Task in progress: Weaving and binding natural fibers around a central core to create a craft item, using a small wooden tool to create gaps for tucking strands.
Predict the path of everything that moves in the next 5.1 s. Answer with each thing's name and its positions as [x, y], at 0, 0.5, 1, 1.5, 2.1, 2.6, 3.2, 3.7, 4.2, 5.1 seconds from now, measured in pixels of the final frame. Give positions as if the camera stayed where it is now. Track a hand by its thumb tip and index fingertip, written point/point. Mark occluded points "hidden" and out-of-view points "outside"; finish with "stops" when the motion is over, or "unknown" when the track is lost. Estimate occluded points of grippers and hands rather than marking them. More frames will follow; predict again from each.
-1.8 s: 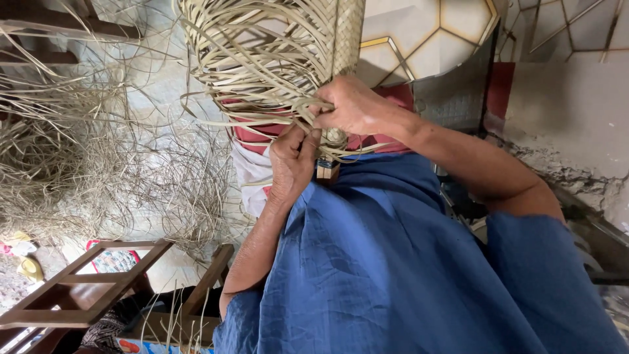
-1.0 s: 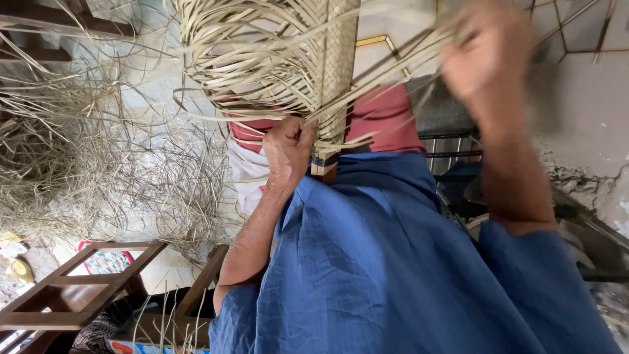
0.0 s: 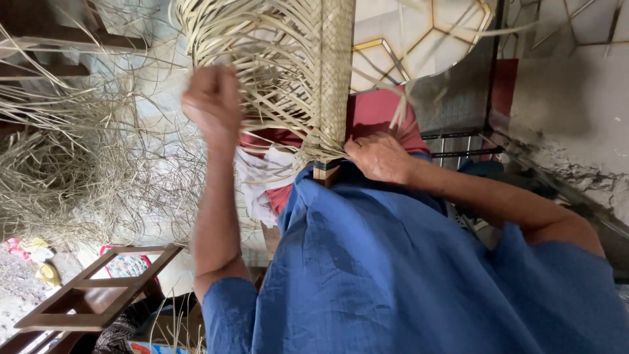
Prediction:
woven fiber piece on wooden core: [332, 64] [331, 68] [326, 73] [308, 78] [298, 79] [305, 74] [305, 74] [303, 76] [306, 75] [318, 63]
left hand: [226, 74]/[231, 82] [276, 133]/[280, 142] [321, 166]/[303, 151] [297, 163]/[295, 144] [282, 168]/[289, 158] [282, 167]/[292, 155] [280, 169]/[293, 151] [279, 172]/[293, 157] [279, 171]/[293, 156] [297, 165]/[295, 150]
right hand: [344, 156]/[353, 152] [340, 161]/[348, 154] [327, 144]/[320, 123] [305, 142]/[310, 122] [301, 142]/[306, 127] [302, 140]/[306, 126] [305, 141]/[307, 127] [305, 140]/[308, 124] [307, 140]/[309, 122] [329, 140]/[316, 120]

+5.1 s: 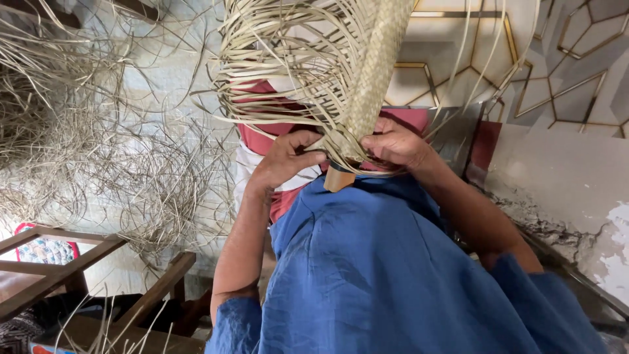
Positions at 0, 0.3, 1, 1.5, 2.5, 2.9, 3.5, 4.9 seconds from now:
left hand: [328, 159]/[326, 145] [338, 136]/[330, 146] [350, 148]/[331, 158] [346, 139]/[331, 149] [347, 137]/[335, 152] [348, 141]/[339, 153] [349, 139]/[339, 148] [345, 139]/[333, 146]
right hand: [359, 143]/[350, 122] [361, 150]/[347, 132] [366, 108]/[373, 94] [361, 121]/[351, 135] [353, 128]/[347, 124] [347, 121]/[351, 123] [346, 119]/[351, 122] unknown

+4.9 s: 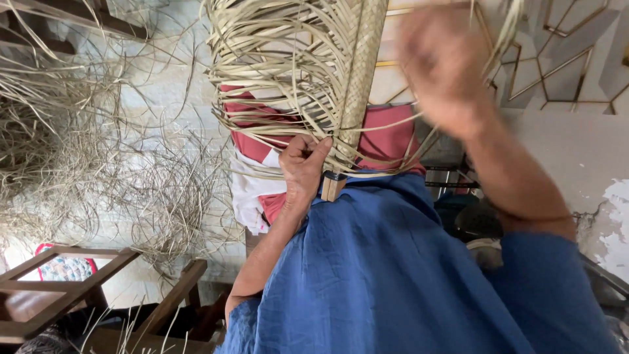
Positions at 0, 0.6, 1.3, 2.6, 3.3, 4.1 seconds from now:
woven fiber piece on wooden core: [358, 69] [356, 68] [349, 68] [338, 72] [337, 72] [341, 69]
left hand: [329, 140]/[318, 147] [329, 140]/[318, 145] [309, 133]/[305, 133] [93, 187]/[46, 194] [280, 134]/[279, 133] [306, 145]/[302, 150]

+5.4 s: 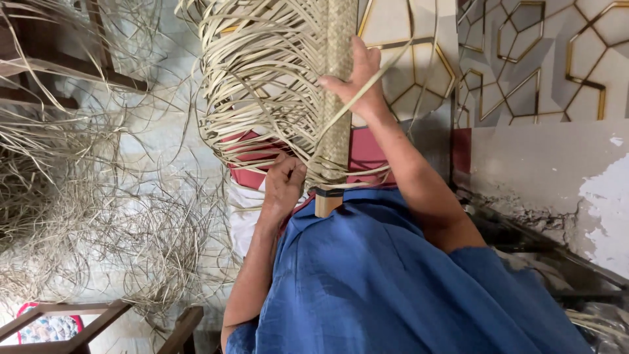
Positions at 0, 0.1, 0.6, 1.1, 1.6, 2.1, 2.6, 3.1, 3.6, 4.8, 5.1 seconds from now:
woven fiber piece on wooden core: [336, 84] [340, 88] [345, 108] [338, 111] [334, 105] [333, 103] [335, 104] [333, 107] [325, 122] [309, 123] [312, 107]
left hand: [301, 167]/[298, 181] [309, 167]/[307, 181] [324, 172]/[318, 185] [316, 183]/[315, 194] [313, 176]/[314, 181] [310, 174]/[310, 183] [308, 177]/[314, 180] [317, 168]/[314, 178] [303, 164]/[300, 174] [310, 215]/[299, 199] [318, 195]/[305, 176]
right hand: [320, 78]/[356, 34] [330, 78]/[358, 39] [351, 81]/[354, 62] [340, 92]/[355, 69] [322, 166]/[328, 167] [301, 144]/[301, 143] [310, 165]/[305, 159] [331, 189]/[332, 186] [321, 180]/[323, 173] [319, 174]/[320, 169] [321, 156]/[324, 148]

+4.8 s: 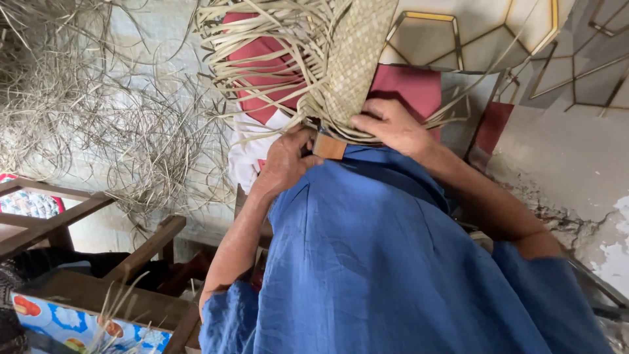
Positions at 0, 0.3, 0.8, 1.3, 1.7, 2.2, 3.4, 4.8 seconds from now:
woven fiber piece on wooden core: [352, 47] [363, 25] [370, 27] [370, 30] [370, 28] [369, 31] [368, 34] outside
left hand: [322, 161]/[314, 139] [338, 140]/[329, 115] [339, 127]/[329, 124] [341, 122]/[321, 145] [344, 121]/[327, 146] [342, 123]/[327, 147] [343, 121]/[328, 141] [289, 60]/[289, 62]
right hand: [348, 116]/[349, 110] [357, 94]/[360, 85] [370, 96]/[372, 86] [365, 118]/[384, 73] [360, 114]/[370, 77] [355, 109]/[364, 75] [355, 110]/[364, 80] [395, 39]/[400, 17]

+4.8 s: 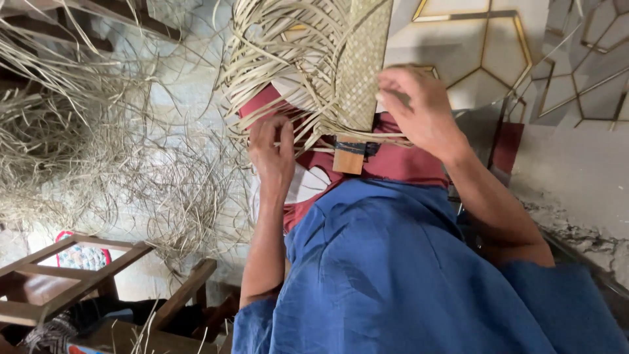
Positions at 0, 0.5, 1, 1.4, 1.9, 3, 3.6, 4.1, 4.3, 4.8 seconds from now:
woven fiber piece on wooden core: [358, 54] [354, 53] [359, 62] [375, 66] [375, 86] stops
left hand: [289, 122]/[289, 124] [322, 111]/[314, 113] [328, 115]/[328, 125] [344, 127]/[337, 141] [345, 165]/[339, 179] [346, 165]/[343, 169] [352, 156]/[352, 162] [353, 157]/[353, 160] [353, 159]/[348, 160] [352, 157]/[349, 166]
right hand: [376, 96]/[378, 78] [335, 59]/[360, 10] [358, 48]/outside [374, 55]/[400, 12] [377, 101]/[393, 60] [355, 160]/[354, 154] [376, 173]/[376, 167] [364, 169]/[369, 164] [369, 149]/[365, 153] [350, 142]/[351, 145]

